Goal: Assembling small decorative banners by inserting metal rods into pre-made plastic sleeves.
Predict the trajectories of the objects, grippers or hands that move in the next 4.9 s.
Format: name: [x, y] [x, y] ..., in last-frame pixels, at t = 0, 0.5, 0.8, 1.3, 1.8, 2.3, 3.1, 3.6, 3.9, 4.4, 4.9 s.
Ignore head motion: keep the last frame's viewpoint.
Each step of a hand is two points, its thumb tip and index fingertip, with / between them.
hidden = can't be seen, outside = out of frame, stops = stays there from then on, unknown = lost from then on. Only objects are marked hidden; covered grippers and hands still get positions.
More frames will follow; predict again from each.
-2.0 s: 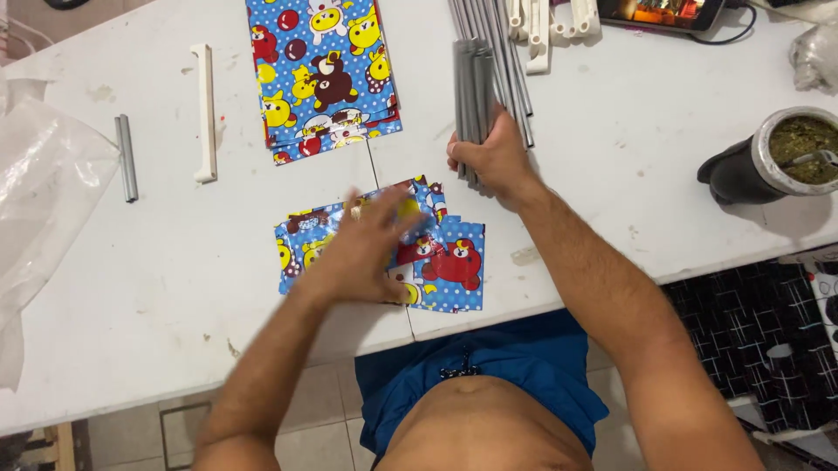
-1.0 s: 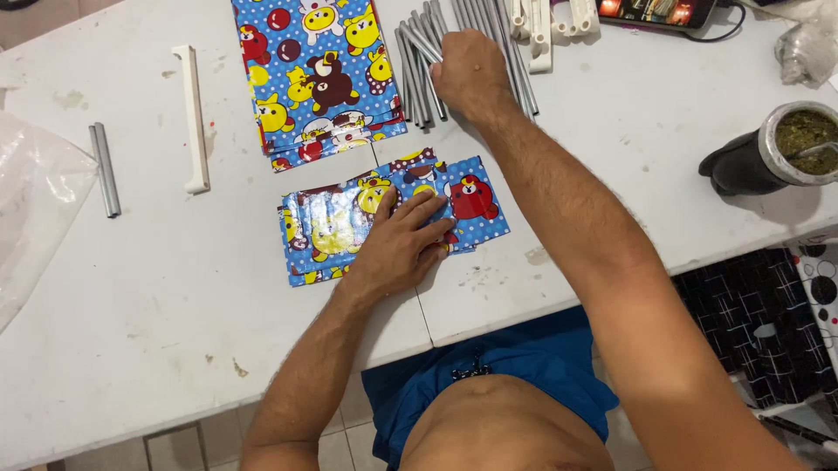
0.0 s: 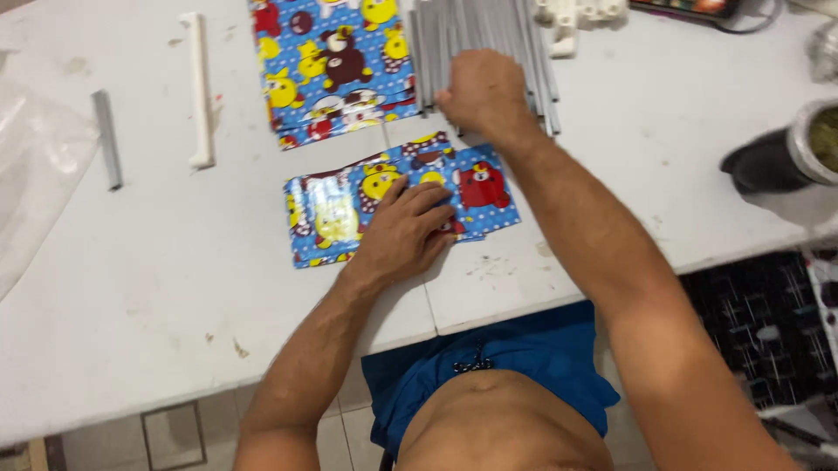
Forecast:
blue cartoon-print sleeve: [377, 196] [377, 196] [377, 196] [377, 196] [375, 194] [384, 187] [402, 244] [401, 244] [402, 243] [436, 249] [426, 241]
silver metal rod: hidden hidden hidden [455, 49] [458, 45] [502, 53] [468, 100] [475, 136] [470, 139] [445, 151] [436, 153]
left hand: [457, 238]/[459, 214] [451, 224]/[455, 203] [453, 225]/[456, 203] [450, 226]/[454, 205] [444, 223]/[450, 202] [332, 161]/[308, 123] [420, 174]/[425, 144] [419, 170]/[425, 150] [415, 171]/[425, 149] [412, 168]/[418, 152] [404, 171]/[407, 155]
right hand: [435, 92]/[471, 96] [434, 92]/[462, 104] [441, 111]/[465, 114] [442, 106]/[473, 93] [460, 81]/[482, 88] [511, 98]/[497, 74] [486, 111]/[479, 99] [510, 126]/[493, 127] [501, 128]/[485, 130] [475, 141]/[462, 148] [452, 153]/[444, 154]

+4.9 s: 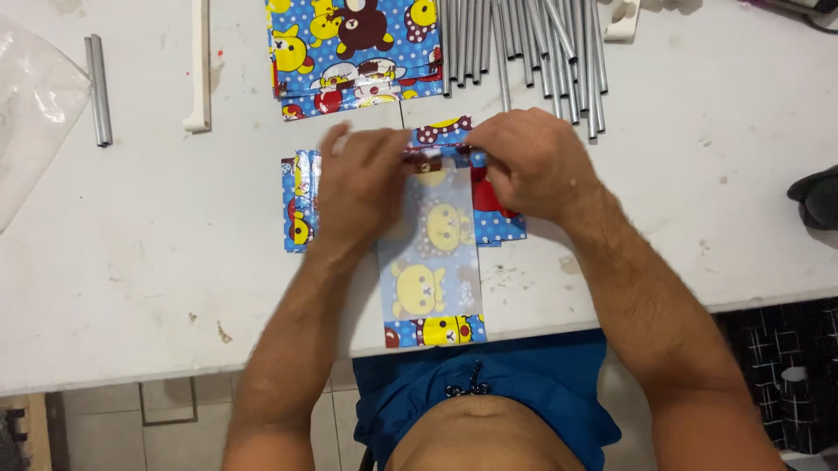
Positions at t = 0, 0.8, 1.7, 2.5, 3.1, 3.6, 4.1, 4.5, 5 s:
blue cartoon-print sleeve: [431, 246] [445, 250] [423, 193] [421, 196] [419, 191] [427, 191] [438, 196] [453, 192] [324, 173]
silver metal rod: [452, 150] [435, 152] [419, 111] [432, 116] [432, 116] [432, 116] [432, 116] [448, 121] [394, 194]
silver metal rod: hidden hidden [604, 25] [545, 285] [527, 277] [520, 282] [483, 287] [469, 283] [245, 187]
left hand: [414, 164]/[419, 146] [401, 166]/[415, 152] [412, 191]/[431, 166] [450, 286]/[454, 284] [436, 278]/[438, 273] [457, 281]/[459, 274] [457, 285]/[466, 275] [432, 278]/[442, 263] [206, 181]/[211, 163]
right hand: [472, 149]/[463, 150] [489, 138]/[473, 124] [624, 46]/[611, 24] [610, 287]/[595, 280] [578, 291]/[565, 271] [564, 278]/[546, 270] [504, 287]/[481, 259] [520, 286]/[497, 254] [529, 288]/[548, 236]

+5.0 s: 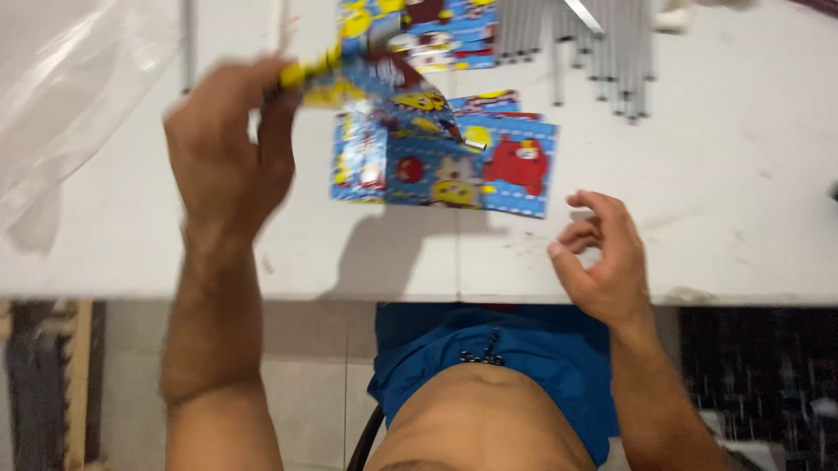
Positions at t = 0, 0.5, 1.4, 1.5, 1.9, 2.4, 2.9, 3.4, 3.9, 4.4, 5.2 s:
blue cartoon-print sleeve: [386, 85] [151, 94] [205, 171] stops
blue cartoon-print sleeve: [452, 164] [452, 164] [452, 164] [452, 164] [452, 164] [452, 164] [452, 164] [452, 164] [444, 155] [427, 168] [427, 162]
silver metal rod: [439, 131] [204, 105] [209, 99] stops
silver metal rod: [334, 59] [266, 159] [215, 234] stops
silver metal rod: [185, 46] hidden hidden hidden [170, 21] outside [394, 25] [560, 80] [534, 64] [529, 89] [515, 98]
silver metal rod: [191, 46] hidden hidden hidden [193, 19] outside [409, 20] [572, 79] [541, 56] [535, 78] [527, 91]
white plastic bar: [279, 24] [279, 24] [279, 24] [279, 24] [279, 24] outside outside outside hidden hidden hidden
left hand: [287, 85]/[293, 72] [59, 100]/[54, 95] [182, 90]/[172, 78] [189, 73]/[180, 67] [201, 76]/[173, 58] [296, 22]/[281, 28] outside [575, 108]/[575, 125] [527, 210]/[531, 170] [516, 205]/[526, 189] [389, 104]/[368, 75]
right hand: [552, 246]/[576, 196] [550, 248]/[565, 203] [545, 238]/[560, 198] [548, 235]/[564, 198] [544, 237]/[558, 200] [550, 240]/[564, 202] [555, 250]/[561, 214] [613, 178]/[617, 141] [545, 66]/[551, 62] [544, 82]/[539, 74] [519, 104]/[495, 112]

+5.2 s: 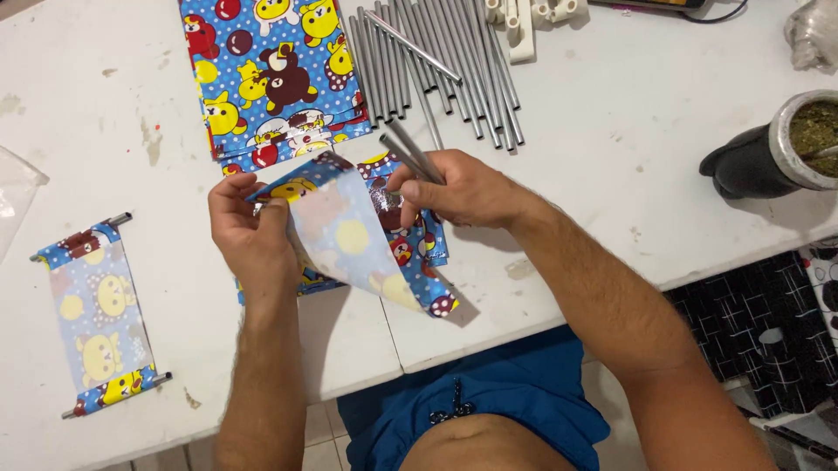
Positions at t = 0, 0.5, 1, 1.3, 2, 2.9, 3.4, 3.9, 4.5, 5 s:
blue cartoon-print sleeve: [347, 233] [329, 230] [350, 271] [352, 271] [367, 285] [387, 285] [372, 288] [371, 295] [376, 291] [375, 283]
silver metal rod: [407, 161] [410, 232] [397, 165] [392, 158] [388, 172] [384, 173] [382, 189] [379, 185] [379, 192] [367, 189]
silver metal rod: [416, 152] [414, 218] [408, 157] [405, 148] [395, 165] [395, 161] [403, 183] [400, 181] [389, 201] [391, 187]
left hand: [279, 203]/[247, 183] [271, 198]/[272, 190] [323, 186]/[331, 165] [339, 187]/[345, 184] [355, 197]/[359, 184] [358, 204]/[356, 181] [324, 210]/[344, 202] [341, 220]/[355, 195] [354, 211]/[365, 203] [345, 205]/[346, 191]
right hand: [403, 183]/[387, 189] [415, 256]/[391, 262] [393, 186]/[393, 198] [413, 174]/[404, 180] [418, 171]/[397, 165] [411, 170]/[398, 169] [423, 176]/[403, 177] [411, 163]/[403, 170] [418, 164]/[400, 174] [410, 176]/[396, 172]

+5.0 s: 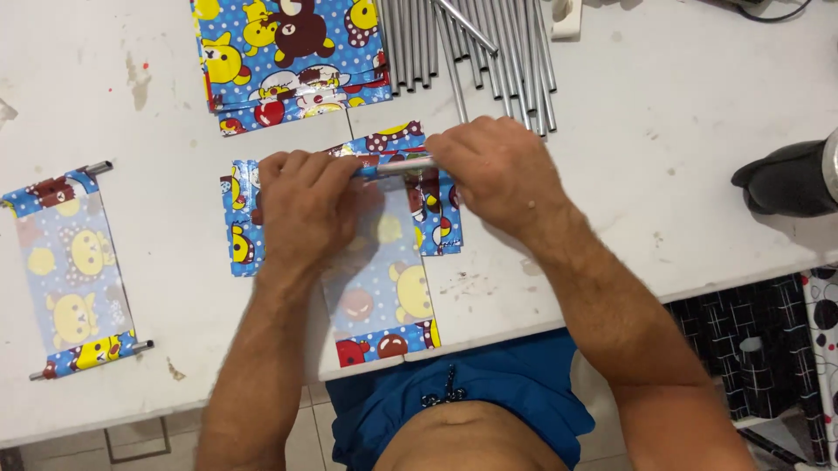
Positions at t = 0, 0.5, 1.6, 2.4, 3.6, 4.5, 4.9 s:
blue cartoon-print sleeve: [380, 262] [377, 266] [375, 194] [387, 246] [398, 238] [396, 242] [164, 209]
silver metal rod: [393, 164] [387, 170] [343, 124] [399, 166] [399, 166] [381, 175] hidden
silver metal rod: [416, 164] [408, 174] [471, 108] [521, 286] [464, 337] [389, 336] hidden
left hand: [363, 178]/[365, 162] [368, 172]/[376, 162] [386, 227]/[387, 227] [451, 355]/[445, 332] [446, 354]/[435, 333] [402, 339]/[401, 320] [4, 248]/[24, 252]
right hand: [440, 154]/[424, 147] [429, 165]/[421, 163] [496, 128]/[477, 119] [533, 295]/[526, 281] [486, 338]/[467, 336] [482, 340]/[480, 321] [496, 297]/[499, 278]

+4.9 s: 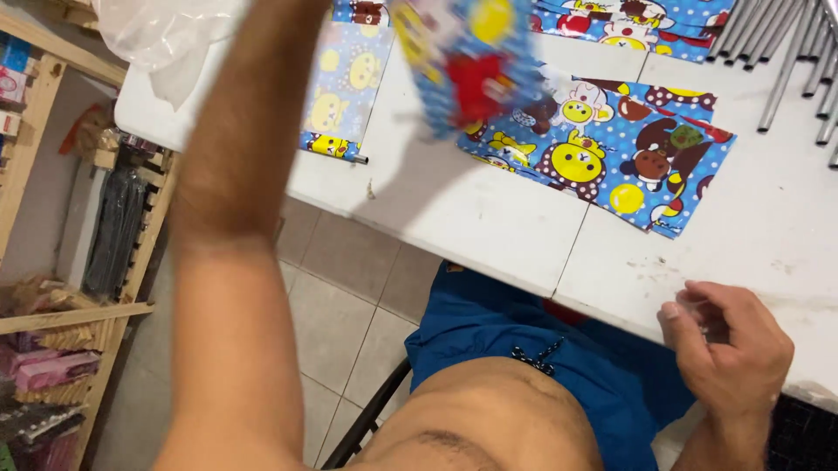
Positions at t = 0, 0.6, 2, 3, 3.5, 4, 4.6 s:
blue cartoon-print sleeve: [469, 55] [338, 25] [348, 70] stops
blue cartoon-print sleeve: [602, 150] [602, 150] [586, 145] [599, 139] [595, 137] [606, 108] [551, 219]
left hand: [427, 3]/[428, 15] [315, 61]/[326, 70] [663, 218]/[685, 190] [660, 215]/[683, 156] [667, 225]/[684, 152] [625, 174]/[645, 159] [603, 127]/[606, 125]
right hand: [675, 302]/[692, 286] [668, 305]/[683, 292] [835, 40]/[837, 29] outside outside/[822, 60] outside/[837, 79] [837, 51]/[832, 100]

